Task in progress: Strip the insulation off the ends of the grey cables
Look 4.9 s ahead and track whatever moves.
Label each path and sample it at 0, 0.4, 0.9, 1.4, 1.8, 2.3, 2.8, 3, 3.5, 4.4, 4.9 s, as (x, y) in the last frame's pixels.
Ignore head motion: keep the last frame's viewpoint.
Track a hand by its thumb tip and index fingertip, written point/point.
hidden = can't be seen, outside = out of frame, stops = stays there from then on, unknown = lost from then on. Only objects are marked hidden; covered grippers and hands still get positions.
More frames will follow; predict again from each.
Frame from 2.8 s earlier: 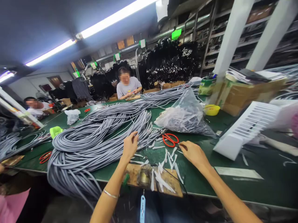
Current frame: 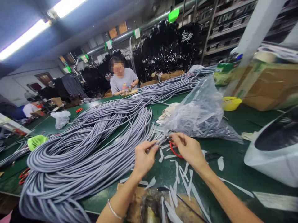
red-handled scissors: (174, 149) (174, 149) (177, 148) (175, 145) (166, 155) (168, 158) (171, 161) (175, 159) (166, 161) (165, 178) (165, 178)
grey cable: (159, 142) (152, 136) (150, 136) (149, 139) (148, 142) (154, 145) (156, 146) (152, 143) (145, 145) hidden hidden
grey cable: hidden hidden hidden hidden hidden hidden hidden hidden hidden (138, 140) (131, 142)
left hand: (157, 145)/(160, 141) (155, 139)/(155, 136) (150, 139)/(155, 142) (149, 141)/(151, 141) (146, 142)/(148, 143) (153, 146)/(155, 149) (153, 145)/(158, 152) (151, 142)/(156, 152) (145, 145)/(147, 150) (135, 137)/(139, 141) (128, 136)/(134, 138)
right hand: (166, 138)/(165, 144) (197, 149)/(186, 145) (191, 152)/(184, 149) (171, 146)/(170, 145) (158, 155)/(162, 151) (158, 153)/(161, 151) (165, 155)/(173, 163) (165, 149)/(178, 160) (166, 158)/(167, 161) (151, 149)/(147, 149) (139, 164)/(135, 169)

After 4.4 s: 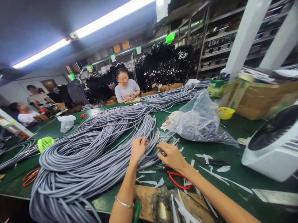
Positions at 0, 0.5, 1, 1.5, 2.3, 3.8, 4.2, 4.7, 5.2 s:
small black snips: (214, 162) (214, 162) (214, 162) (214, 162) (214, 162) (206, 158) (162, 141) (159, 148) (160, 147)
grey cable: (148, 141) (143, 141) (144, 145) (161, 148) (163, 153) (150, 142) (152, 144) (154, 148) (156, 147)
left hand: (145, 138)/(149, 142) (143, 135)/(146, 138) (147, 138)/(150, 142) (161, 152)/(160, 162) (163, 153)/(164, 161) (148, 140)/(151, 150) (150, 140)/(150, 144) (155, 148)/(156, 149) (152, 148)/(156, 149)
right hand: (160, 151)/(155, 150) (149, 163)/(146, 168) (150, 165)/(146, 169) (164, 142)/(158, 144) (167, 142)/(167, 152) (216, 160)/(205, 157) (162, 140)/(161, 147) (158, 146)/(154, 151) (157, 145)/(158, 155)

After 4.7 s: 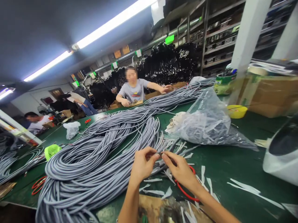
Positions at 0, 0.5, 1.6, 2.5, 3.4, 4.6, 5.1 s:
left hand: (158, 155)/(159, 156) (155, 154)/(160, 156) (157, 155)/(160, 155) (158, 155)/(156, 163) (156, 155)/(159, 155) (157, 156)/(159, 156) (158, 154)/(160, 164)
right hand: (161, 153)/(158, 158) (160, 152)/(162, 162) (160, 153)/(160, 162) (161, 158)/(160, 167) (161, 156)/(158, 160) stops

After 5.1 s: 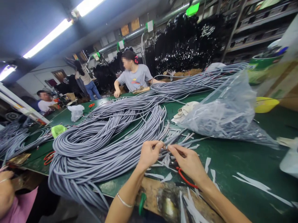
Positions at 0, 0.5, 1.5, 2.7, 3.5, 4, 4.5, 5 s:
small black snips: (168, 149) (168, 149) (177, 143) (191, 141) (190, 145) (180, 142) (175, 142) (169, 147)
grey cable: (164, 146) (163, 146) (173, 153) (172, 149) (166, 142) (172, 152) (163, 142) (164, 145)
left hand: (164, 141)/(165, 151) (164, 140)/(163, 151) (176, 154)/(173, 163) (173, 154)/(173, 155) (164, 143)/(166, 146) (174, 156)/(173, 164) (158, 140)/(161, 142) (161, 143)/(164, 140)
right hand: (168, 145)/(163, 149) (167, 145)/(165, 152) (167, 143)/(169, 153) (177, 138)/(171, 144) (175, 140)/(172, 145) (172, 143)/(171, 151) (173, 138)/(167, 144) (169, 142)/(173, 158)

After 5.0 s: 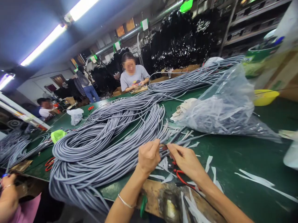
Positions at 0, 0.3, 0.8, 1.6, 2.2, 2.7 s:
small black snips: (167, 147) (167, 147) (166, 147) (165, 148) (179, 140) (188, 144)
grey cable: (162, 146) (163, 145) (162, 143) (161, 142) (166, 146) (168, 147)
left hand: (159, 144)/(162, 141) (160, 143)/(163, 142) (159, 143)/(162, 142) (156, 142)/(159, 144) (164, 147)/(168, 152) (163, 143)/(167, 154)
right hand: (166, 143)/(172, 159) (167, 143)/(167, 154) (165, 142)/(163, 150) (164, 143)/(165, 151) (170, 137)/(166, 142) (171, 139)/(173, 142)

